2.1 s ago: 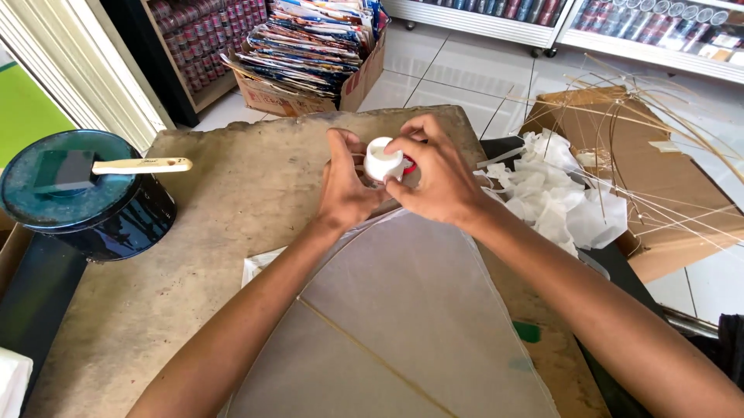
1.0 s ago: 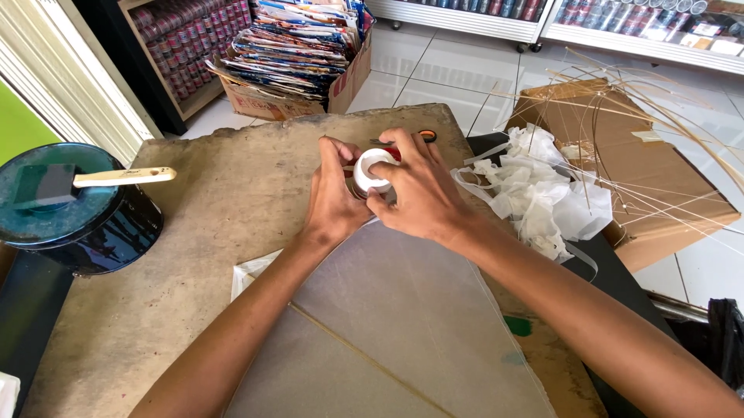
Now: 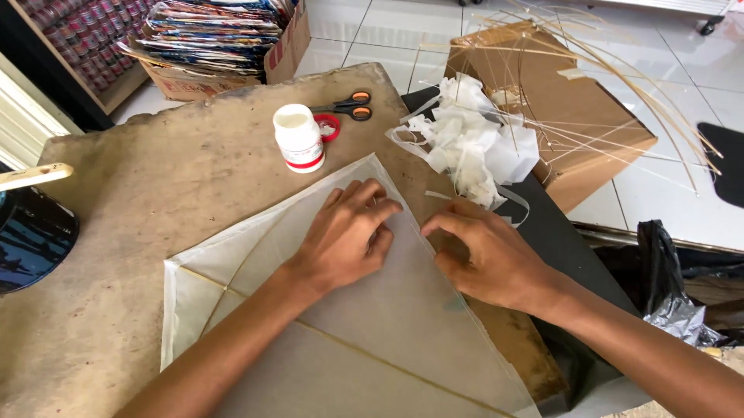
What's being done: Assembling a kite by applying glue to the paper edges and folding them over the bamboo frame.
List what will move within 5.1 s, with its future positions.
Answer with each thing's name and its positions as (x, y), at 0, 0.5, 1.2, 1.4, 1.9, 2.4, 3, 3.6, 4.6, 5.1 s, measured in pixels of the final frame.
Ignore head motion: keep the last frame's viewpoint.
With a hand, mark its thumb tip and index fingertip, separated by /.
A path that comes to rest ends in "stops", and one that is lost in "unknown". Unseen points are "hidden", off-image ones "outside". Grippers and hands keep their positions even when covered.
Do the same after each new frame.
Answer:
left hand: (379, 226)/(396, 218) (381, 235)/(399, 224) stops
right hand: (443, 257)/(423, 236) (436, 245)/(417, 220) (429, 238)/(412, 218) (429, 240)/(412, 220) (440, 246)/(419, 231) (433, 243)/(409, 220) (443, 262)/(422, 242) (451, 261)/(436, 253) (464, 278)/(439, 274) (436, 245)/(410, 228)

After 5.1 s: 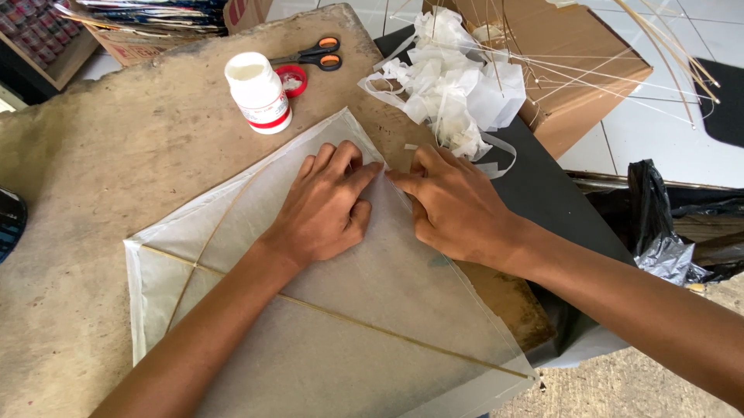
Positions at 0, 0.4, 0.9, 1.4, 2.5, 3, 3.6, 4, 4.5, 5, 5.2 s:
white glue jar with red label: (258, 93) (258, 93) (258, 93) (258, 93) (258, 93) (258, 93) (258, 93) (258, 93) (258, 93) (244, 84) (248, 86)
left hand: (356, 199)/(379, 174) (355, 201)/(379, 174) (355, 200)/(379, 173) (355, 200)/(379, 173) (356, 177)/(372, 158) (363, 180)/(364, 166) (331, 179)/(322, 166) (308, 164)/(298, 157) (276, 128)/(208, 81) (279, 113)/(244, 77) (282, 117)/(246, 80)
right hand: (419, 200)/(391, 185) (441, 220)/(412, 219) (449, 214)/(407, 206) (466, 226)/(421, 220) (427, 146)/(401, 113) (412, 133)/(392, 119) (363, 110)/(362, 130) (359, 112)/(353, 135) (287, 96)/(275, 70) (246, 100)/(243, 75) (250, 102)/(246, 75)

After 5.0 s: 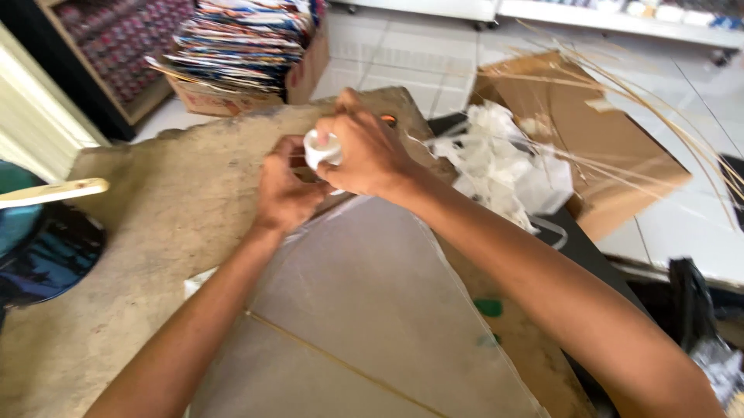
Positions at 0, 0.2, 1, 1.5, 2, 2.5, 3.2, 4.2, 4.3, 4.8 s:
white paper kite with bamboo frame: (349, 331) (349, 331) (349, 331) (349, 331) (349, 331) (349, 331) (339, 338) (339, 338) (339, 338) (333, 319)
left hand: (345, 180)/(318, 146) (346, 184)/(320, 149) (333, 186)/(318, 150) (334, 186)/(316, 151) (344, 186)/(295, 129) (331, 225)/(328, 209) (337, 204)/(308, 179) (349, 204)/(351, 185) (345, 202)/(349, 187) (327, 190)/(335, 183)
right hand: (322, 169)/(323, 148) (323, 170)/(324, 148) (322, 181)/(322, 151) (320, 180)/(323, 152) (342, 181)/(337, 139) (421, 231)/(412, 195) (426, 225)/(415, 193) (411, 227)/(408, 199) (412, 227)/(408, 199) (419, 225)/(412, 194)

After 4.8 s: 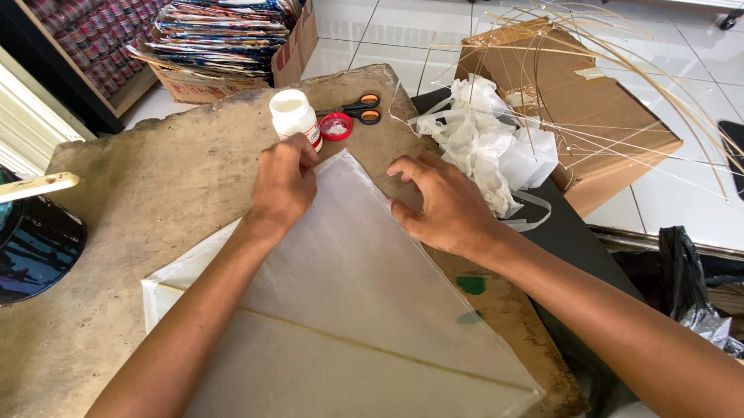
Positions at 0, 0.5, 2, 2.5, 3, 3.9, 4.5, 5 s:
left hand: (307, 173)/(314, 166) (333, 184)/(350, 181) (402, 257)/(406, 233) (402, 258)/(410, 239) (416, 270)/(411, 252) (406, 272)/(414, 253) stops
right hand: (397, 204)/(390, 172) (410, 229)/(400, 199) (416, 276)/(416, 235) (428, 283)/(424, 245) (440, 299)/(435, 254) (433, 300)/(429, 257) (431, 297)/(433, 263) (431, 297)/(434, 260)

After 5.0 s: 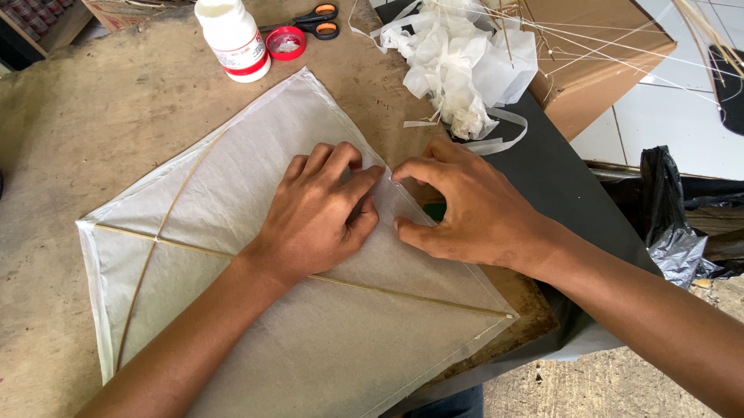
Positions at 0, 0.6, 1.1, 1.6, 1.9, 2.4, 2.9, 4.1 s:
white paper kite with bamboo frame: (279, 247) (280, 247) (279, 247) (279, 248) (278, 249) (278, 253) (281, 260) (282, 263)
left hand: (367, 201)/(377, 179) (365, 200)/(376, 179) (364, 200)/(377, 178) (362, 200)/(377, 179) (362, 201)/(376, 179) (365, 201)/(377, 179) (369, 203)/(376, 186) (409, 251)/(423, 225)
right hand: (394, 224)/(398, 185) (402, 222)/(410, 205) (403, 227)/(391, 184) (404, 227)/(395, 193) (413, 234)/(411, 213) (434, 255)/(429, 233) (450, 264)/(441, 246) (443, 270)/(439, 239)

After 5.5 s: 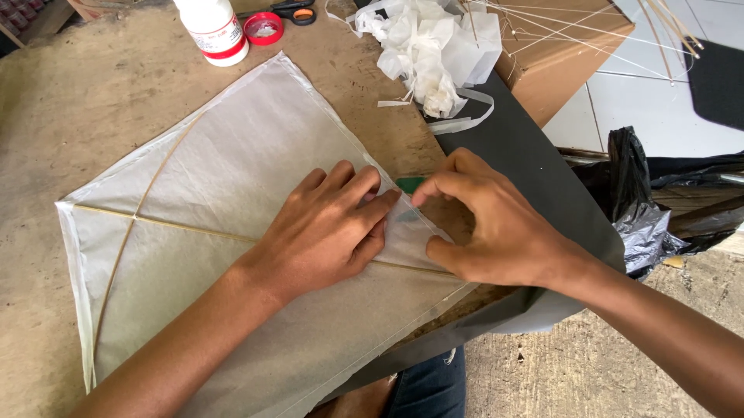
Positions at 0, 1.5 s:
right hand: (434, 243)/(414, 209) (419, 217)/(407, 195)

